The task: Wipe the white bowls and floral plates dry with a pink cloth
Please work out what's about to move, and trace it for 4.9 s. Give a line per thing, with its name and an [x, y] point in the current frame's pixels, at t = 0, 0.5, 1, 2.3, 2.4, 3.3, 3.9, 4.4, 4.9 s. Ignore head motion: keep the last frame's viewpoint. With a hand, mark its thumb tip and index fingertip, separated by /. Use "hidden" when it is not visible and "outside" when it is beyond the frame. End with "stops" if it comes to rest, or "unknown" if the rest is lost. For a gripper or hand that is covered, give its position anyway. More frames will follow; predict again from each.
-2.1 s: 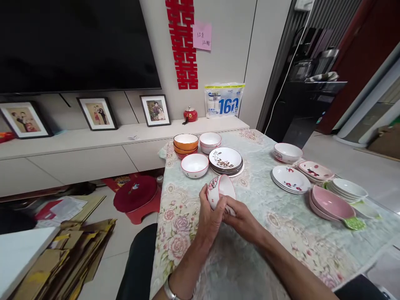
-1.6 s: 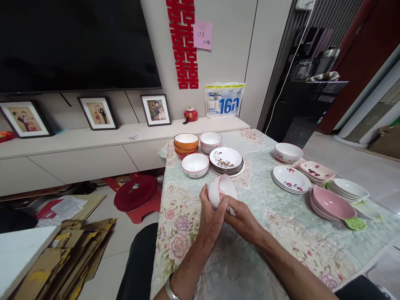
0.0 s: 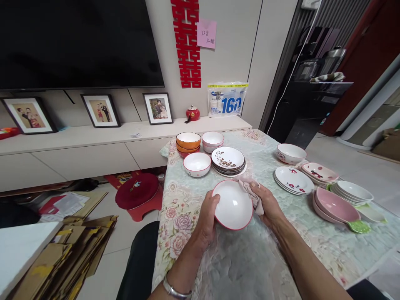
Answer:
white bowl with red rim: [233, 204] [244, 224] [229, 200] [233, 201] [235, 203] [227, 202] [230, 204] [231, 201] [230, 206]
pink cloth: [252, 194] [243, 189] [250, 201] [251, 191] [252, 187] [246, 204] [245, 188] [253, 194] [248, 190]
left hand: [219, 194]/[223, 190] [231, 204]/[226, 189] [214, 194]/[210, 186] [228, 199]/[219, 186] [232, 203]/[222, 186] [216, 196]/[210, 185] [231, 210]/[219, 184] [222, 196]/[216, 185] [222, 199]/[215, 185]
right hand: [249, 183]/[241, 181] [249, 189]/[239, 186] [246, 184]/[235, 180] [240, 191]/[240, 183] [244, 191]/[243, 182] [232, 197]/[230, 188] [242, 196]/[239, 184] [236, 200]/[235, 185] [237, 197]/[235, 181]

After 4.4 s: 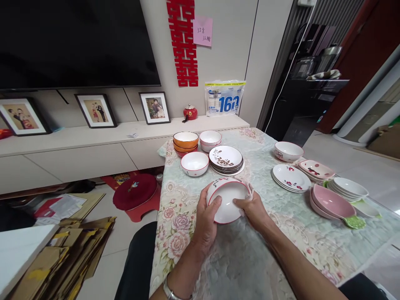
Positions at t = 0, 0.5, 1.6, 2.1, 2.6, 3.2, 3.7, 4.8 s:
white bowl with red rim: [229, 200] [227, 204] [221, 202] [225, 196] [223, 192] [222, 192] [220, 194] [226, 196]
pink cloth: [250, 193] [246, 188] [224, 187] [225, 217] [228, 193] [226, 192] hidden [240, 219]
right hand: [234, 198]/[232, 183] [234, 195]/[232, 180] [226, 206]/[218, 189] [218, 228]/[207, 205] [222, 215]/[218, 215] [223, 215]/[218, 215] unknown

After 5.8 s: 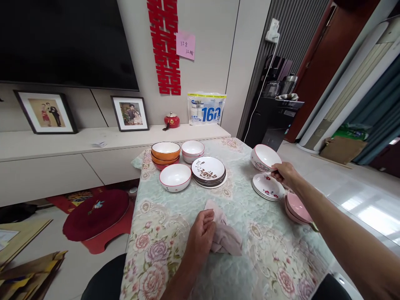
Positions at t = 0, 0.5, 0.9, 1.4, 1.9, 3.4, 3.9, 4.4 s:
white bowl with red rim: [176, 178] [176, 178] [176, 178] [176, 178] [176, 178] [193, 198] [206, 208] [206, 209]
right hand: [268, 164]/[268, 167] [274, 157]/[275, 160] [271, 157]/[273, 160] unknown

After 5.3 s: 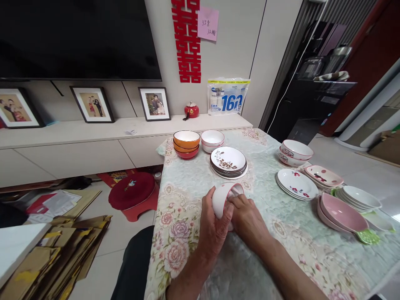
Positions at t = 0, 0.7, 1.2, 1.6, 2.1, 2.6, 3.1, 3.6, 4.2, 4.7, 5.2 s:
white bowl with red rim: [226, 201] [227, 204] [220, 199] [222, 198] [222, 197] [211, 193] [221, 200] stops
pink cloth: [236, 192] [234, 194] [242, 211] [243, 203] [243, 203] [238, 213] [229, 199] [227, 224] [229, 226] [230, 228] [221, 221]
left hand: [228, 204]/[214, 188] [227, 203]/[216, 187] [213, 197]/[205, 184] [216, 200]/[205, 183] [216, 199]/[206, 183] [202, 194]/[194, 183] [218, 199]/[208, 186] [217, 198]/[208, 187] [222, 199]/[210, 186] [222, 200]/[209, 187] [213, 196]/[204, 187]
right hand: [231, 209]/[226, 209] [235, 211]/[232, 210] [244, 198]/[241, 202] [237, 212]/[226, 200] [237, 214]/[225, 199] [238, 204]/[238, 200] [234, 205]/[231, 198] [222, 222]/[216, 208] [222, 219]/[217, 220] [226, 221]/[217, 225] [231, 223]/[215, 220]

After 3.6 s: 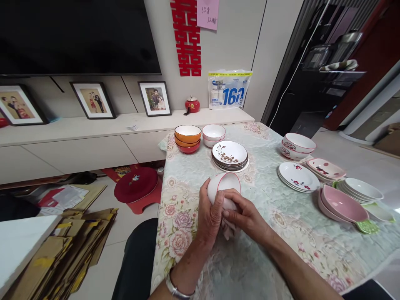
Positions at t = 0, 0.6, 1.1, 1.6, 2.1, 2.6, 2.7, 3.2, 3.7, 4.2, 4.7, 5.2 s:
left hand: [219, 190]/[210, 179] [223, 191]/[211, 179] [224, 192]/[210, 180] [215, 188]/[206, 180] [218, 189]/[208, 180] [220, 190]/[210, 181] [217, 189]/[208, 181] [220, 191]/[211, 181] [224, 192]/[210, 181] [227, 194]/[210, 180] [225, 192]/[209, 181] [217, 189]/[212, 182]
right hand: [223, 212]/[217, 199] [224, 210]/[219, 210] [227, 212]/[219, 215] [232, 214]/[216, 211] [226, 217]/[215, 215] [224, 218]/[217, 215] [228, 218]/[215, 215] [223, 217]/[217, 214] [222, 215]/[221, 214] [226, 214]/[223, 216] [227, 213]/[222, 215] [228, 206]/[227, 212]

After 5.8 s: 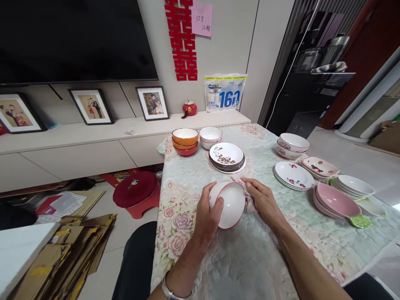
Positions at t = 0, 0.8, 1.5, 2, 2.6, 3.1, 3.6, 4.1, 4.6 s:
white bowl with red rim: [227, 204] [228, 201] [239, 206] [233, 207] [240, 206] [239, 207] [232, 211] [241, 207] [239, 210]
pink cloth: [248, 196] [223, 193] [254, 203] [231, 196] [256, 211] [248, 191] [229, 201] [257, 207] [240, 196]
left hand: [220, 197]/[217, 184] [241, 210]/[221, 180] [233, 223]/[217, 181] [235, 217]/[216, 179] [236, 217]/[218, 184] [235, 225]/[220, 183] unknown
right hand: [247, 182]/[240, 180] [228, 204]/[223, 205] [246, 183]/[238, 185] [238, 210]/[228, 193] [243, 189]/[242, 187] [254, 187]/[241, 186] [234, 202]/[228, 201] [251, 183]/[241, 187] [252, 202]/[234, 190]

